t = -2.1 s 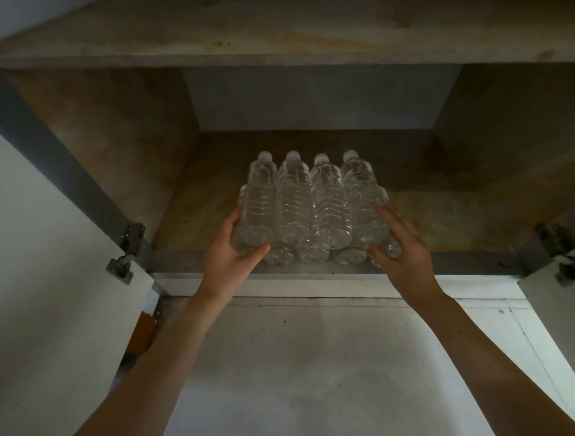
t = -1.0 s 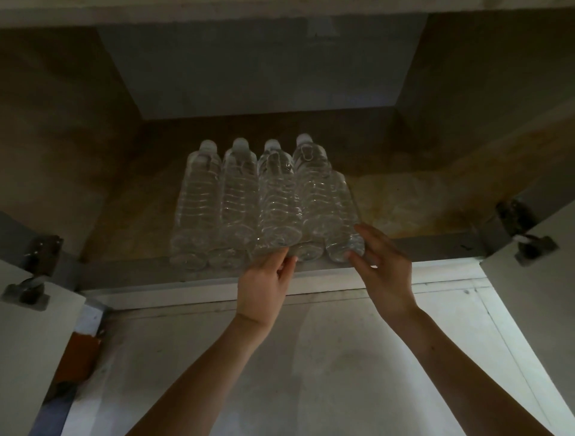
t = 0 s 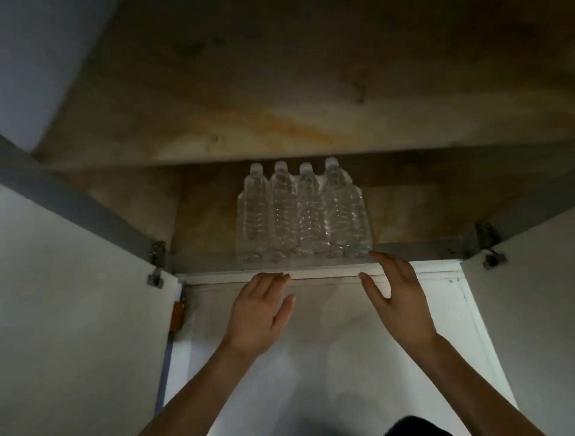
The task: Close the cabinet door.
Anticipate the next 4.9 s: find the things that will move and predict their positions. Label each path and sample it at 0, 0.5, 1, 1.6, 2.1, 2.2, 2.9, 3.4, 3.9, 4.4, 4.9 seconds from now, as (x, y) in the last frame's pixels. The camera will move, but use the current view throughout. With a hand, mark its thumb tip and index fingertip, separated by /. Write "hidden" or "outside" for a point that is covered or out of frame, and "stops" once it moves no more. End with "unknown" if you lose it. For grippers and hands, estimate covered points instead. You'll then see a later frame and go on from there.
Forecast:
light green cabinet door: (530, 324) (530, 324) (530, 324) (530, 324) hidden hidden hidden hidden outside outside outside

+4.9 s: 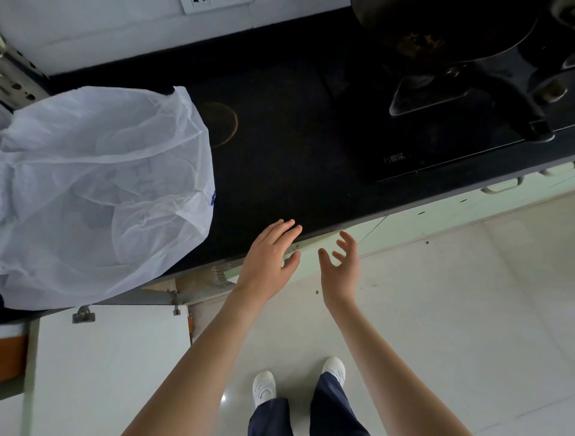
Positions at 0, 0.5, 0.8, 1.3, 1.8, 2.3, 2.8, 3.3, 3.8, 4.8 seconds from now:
light green cabinet door: (103, 369) (103, 369) (103, 369) (103, 369) (103, 369) (131, 373) (154, 343) (163, 318) (165, 298) (156, 295)
left hand: (297, 251)/(298, 226) (263, 301)/(259, 263) (168, 418)/(159, 376) outside (62, 434)/(21, 434) (107, 414)/(73, 405) (159, 363)/(120, 357) (191, 328)/(150, 329) (198, 293)/(152, 297) (178, 297)/(158, 288)
right hand: (325, 249)/(340, 232) (343, 293)/(346, 257) (241, 386)/(243, 337) (134, 345)/(138, 318) (186, 295)/(181, 268) (191, 291)/(178, 266) (200, 285)/(181, 264) (222, 276)/(195, 257) (221, 272)/(197, 255) (223, 263)/(203, 246)

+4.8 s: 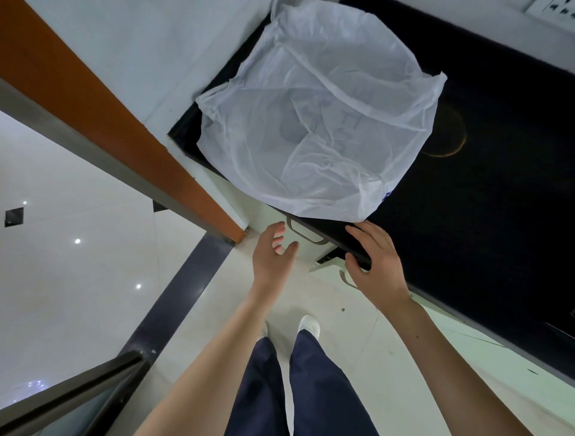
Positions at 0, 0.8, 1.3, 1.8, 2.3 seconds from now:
light green cabinet door: (418, 306) (418, 306) (418, 306) (405, 306) (403, 302)
left hand: (294, 244)/(286, 223) (356, 286)/(370, 251) (372, 282)/(388, 253) (365, 278)/(386, 251) (365, 277)/(386, 251)
right hand: (349, 255)/(349, 229) (400, 306)/(426, 283) (384, 320)/(403, 305) (387, 315)/(423, 312) (392, 312)/(436, 305)

